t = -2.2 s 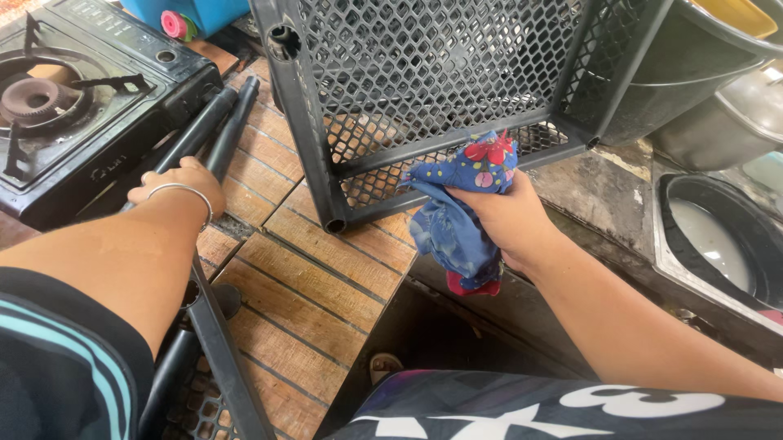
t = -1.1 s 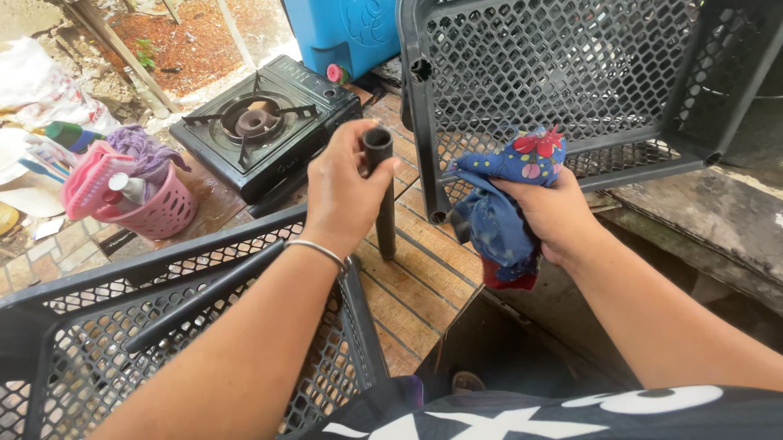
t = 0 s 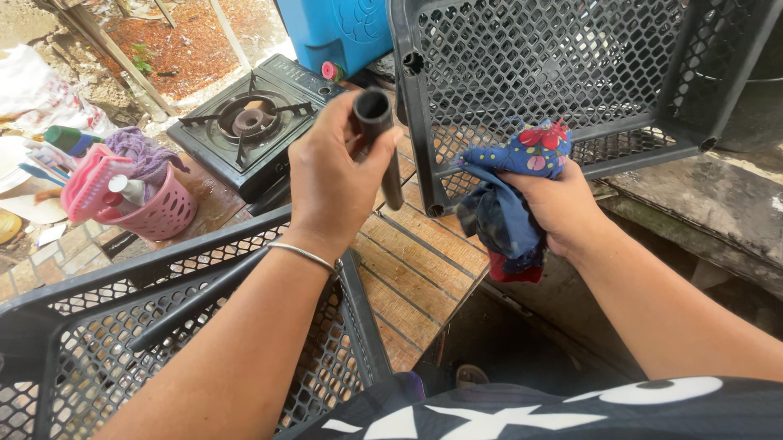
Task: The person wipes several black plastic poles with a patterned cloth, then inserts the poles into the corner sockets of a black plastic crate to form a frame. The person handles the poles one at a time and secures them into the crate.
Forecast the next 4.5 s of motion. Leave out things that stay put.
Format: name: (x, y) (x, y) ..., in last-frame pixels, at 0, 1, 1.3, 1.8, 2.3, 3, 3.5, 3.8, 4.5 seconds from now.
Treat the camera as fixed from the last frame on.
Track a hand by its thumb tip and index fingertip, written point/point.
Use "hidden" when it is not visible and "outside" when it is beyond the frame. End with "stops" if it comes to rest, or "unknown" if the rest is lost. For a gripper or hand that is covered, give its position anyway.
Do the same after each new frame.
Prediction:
blue and red patterned cloth: (511, 199) (509, 182) (507, 170) (439, 165) (426, 121) (429, 205) (438, 195) (460, 258) (524, 53)
black plastic pole: (383, 149) (412, 154) (408, 140) (393, 106) (413, 108) (314, 112) (314, 105) (341, 65) (453, 176)
left hand: (390, 145)/(371, 118) (427, 169)/(422, 128) (423, 153)/(415, 111) (333, 33)/(339, 53) (413, 64)/(412, 65) (315, 62)/(338, 109) (358, 72)/(365, 106) (397, 62)/(388, 102) (488, 188)/(473, 180)
right hand: (500, 172)/(497, 159) (500, 167)/(519, 118) (498, 153)/(503, 115) (433, 174)/(447, 146) (397, 123)/(424, 103) (420, 219)/(418, 186) (424, 209)/(439, 195) (427, 234)/(417, 217) (545, 2)/(523, 18)

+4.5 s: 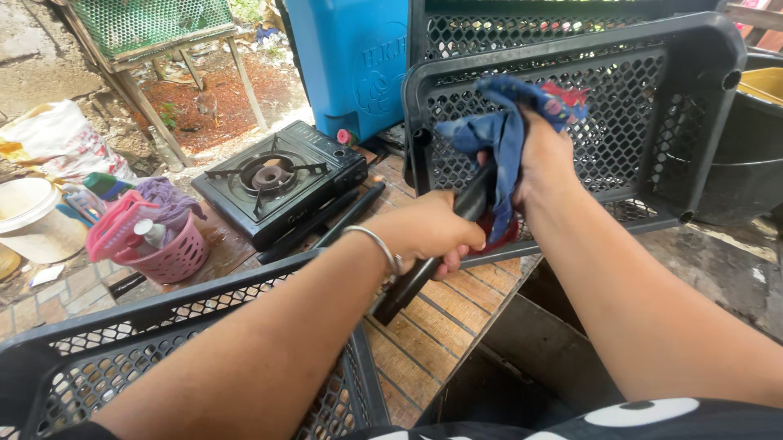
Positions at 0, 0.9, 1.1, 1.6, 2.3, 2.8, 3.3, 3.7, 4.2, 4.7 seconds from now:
blue and red patterned cloth: (508, 134) (403, 298) (405, 278) (433, 237) (491, 237) (468, 241) (474, 247) (451, 196) (440, 255) (479, 272)
black plastic pole: (447, 232) (311, 299) (230, 337) (279, 339) (279, 339) (279, 339) hidden hidden hidden hidden
black plastic pole: (349, 216) (349, 216) (349, 216) (349, 216) (339, 224) (331, 176) (334, 181) (381, 194) (400, 179) (383, 181)
left hand: (478, 245)/(464, 237) (287, 320)/(281, 307) (252, 354)/(214, 341) (309, 244)/(296, 237) (317, 251)/(310, 245) (324, 175)/(305, 160) (335, 180)/(317, 167) (358, 163)/(348, 159) (366, 128)/(370, 128) (304, 122)/(318, 129)
right hand: (523, 97)/(506, 108) (373, 255)/(367, 265) (387, 245)/(382, 250) (421, 206)/(417, 202) (479, 211)/(469, 204) (458, 214)/(451, 209) (466, 217)/(458, 209) (444, 206)/(463, 145) (405, 225)/(400, 226) (452, 251)/(442, 229)

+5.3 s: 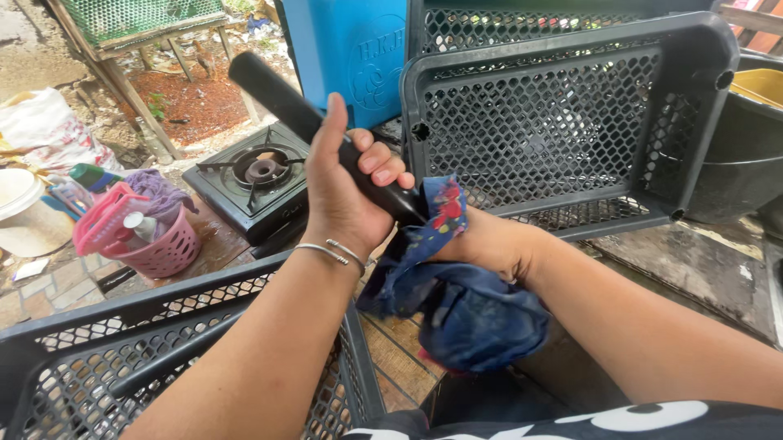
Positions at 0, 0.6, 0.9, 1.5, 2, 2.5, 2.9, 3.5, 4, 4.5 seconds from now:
blue and red patterned cloth: (455, 287) (439, 292) (409, 227) (468, 231) (460, 170) (470, 190) (478, 235) (437, 189) (430, 239) (369, 230)
black plastic pole: (336, 144) (331, 172) (326, 177) (348, 175) (429, 215) (402, 252) (373, 253) (395, 251) (254, 310) (272, 333)
left hand: (325, 101)/(351, 152) (329, 125)/(344, 169) (351, 152)/(367, 173) (377, 165)/(369, 185) (438, 240)/(423, 231) (417, 277)/(408, 266) (363, 271)/(367, 252) (399, 278)/(373, 215) (258, 343)/(239, 321) (353, 250)/(358, 254)
right hand: (413, 256)/(402, 229) (410, 272)/(403, 248) (406, 256)/(407, 208) (456, 198)/(448, 192) (467, 138)/(488, 126) (474, 131)/(469, 149) (456, 186)/(446, 205) (403, 194)/(411, 187) (408, 215)/(418, 202) (365, 214)/(357, 215)

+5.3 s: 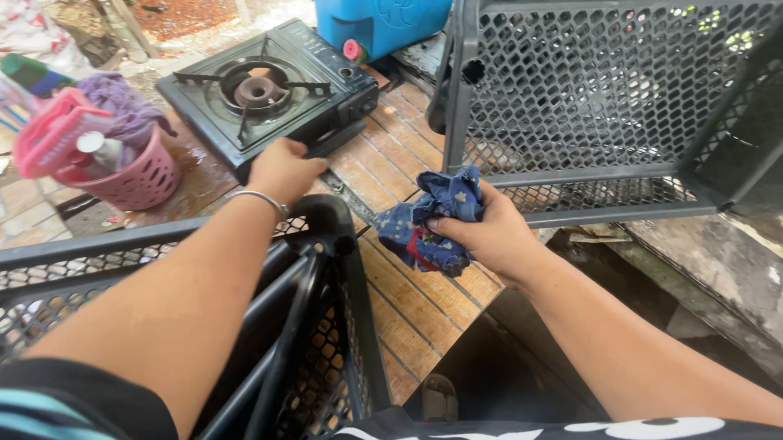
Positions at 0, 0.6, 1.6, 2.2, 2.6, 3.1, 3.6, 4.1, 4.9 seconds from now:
blue and red patterned cloth: (431, 222) (451, 222) (482, 227) (522, 226) (502, 180) (495, 251) (422, 189) (446, 244) (467, 235)
black plastic pole: (321, 149) (307, 163) (364, 123) (391, 207) (497, 218) (470, 220) (439, 192) (459, 227) (389, 206)
left hand: (327, 163)/(301, 150) (277, 202)/(268, 193) (338, 69)/(327, 59) (401, 171)/(388, 137) (476, 162)/(479, 147) (471, 130)/(455, 140) (382, 89)/(396, 116) (336, 92)/(354, 131) (235, 103)/(257, 120)
right hand: (432, 222)/(435, 194) (453, 226)/(458, 199) (488, 229)/(492, 198) (529, 222)/(544, 190) (475, 216)/(482, 163) (436, 216)/(416, 205) (436, 219)/(440, 186) (429, 255)/(422, 220) (459, 263)/(456, 229)

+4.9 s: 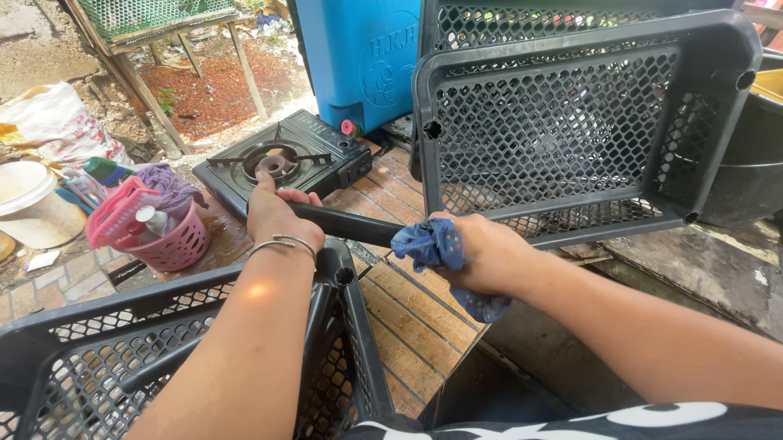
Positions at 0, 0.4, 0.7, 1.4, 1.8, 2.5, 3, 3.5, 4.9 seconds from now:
blue and red patterned cloth: (438, 251) (469, 274) (424, 249) (417, 256) (431, 278) (378, 300) (357, 289) (360, 316) (439, 218)
black plastic pole: (373, 232) (365, 211) (346, 206) (326, 208) (327, 189) (272, 166) (228, 172) (322, 163) (364, 264)
left hand: (256, 170)/(272, 181) (268, 113)/(283, 144) (365, 174)/(373, 193) (350, 183)/(355, 207) (358, 169)/(359, 201) (325, 162)/(321, 184) (310, 199)/(312, 215) (353, 212)/(344, 225) (337, 328)/(364, 249)
right hand: (434, 274)/(429, 247) (437, 289)/(432, 281) (434, 267)/(433, 234) (416, 270)/(409, 242) (404, 300)/(398, 287) (353, 301)/(359, 296) (324, 305)/(322, 295) (339, 337)/(328, 314) (420, 202)/(407, 197)

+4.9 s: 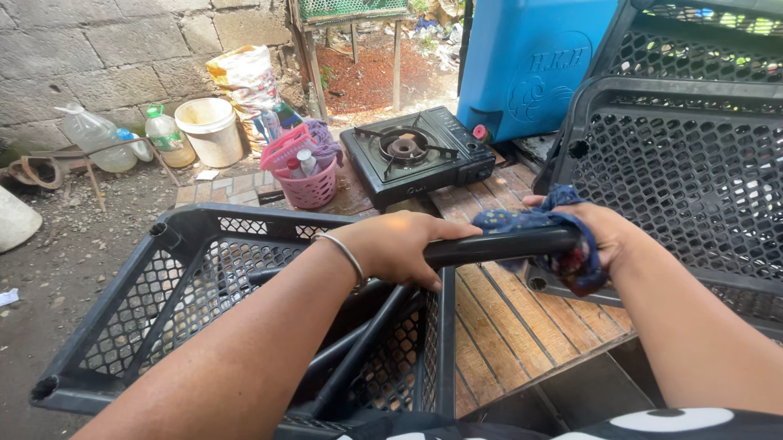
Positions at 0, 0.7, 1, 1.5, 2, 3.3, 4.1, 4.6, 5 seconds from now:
blue and red patterned cloth: (557, 232) (577, 207) (525, 258) (531, 147) (461, 194) (560, 199) (578, 245) (582, 250) (606, 198)
black plastic pole: (471, 248) (472, 260) (475, 279) (434, 231) (456, 215) (478, 241) (467, 250) (473, 261) (440, 225)
left hand: (440, 290)/(484, 230) (472, 304)/(462, 283) (431, 302)/(431, 277) (431, 210)/(440, 244) (460, 216)/(473, 230) (470, 283)/(450, 257) (457, 281)/(439, 259) (457, 300)/(435, 277) (469, 254)/(447, 261)
right hand: (543, 211)/(528, 203) (566, 167)/(556, 163) (519, 248)/(519, 239) (573, 107)/(535, 107) (453, 196)/(483, 187) (574, 179)/(576, 180) (584, 184)/(570, 205) (576, 203)/(580, 234) (593, 170)/(610, 176)

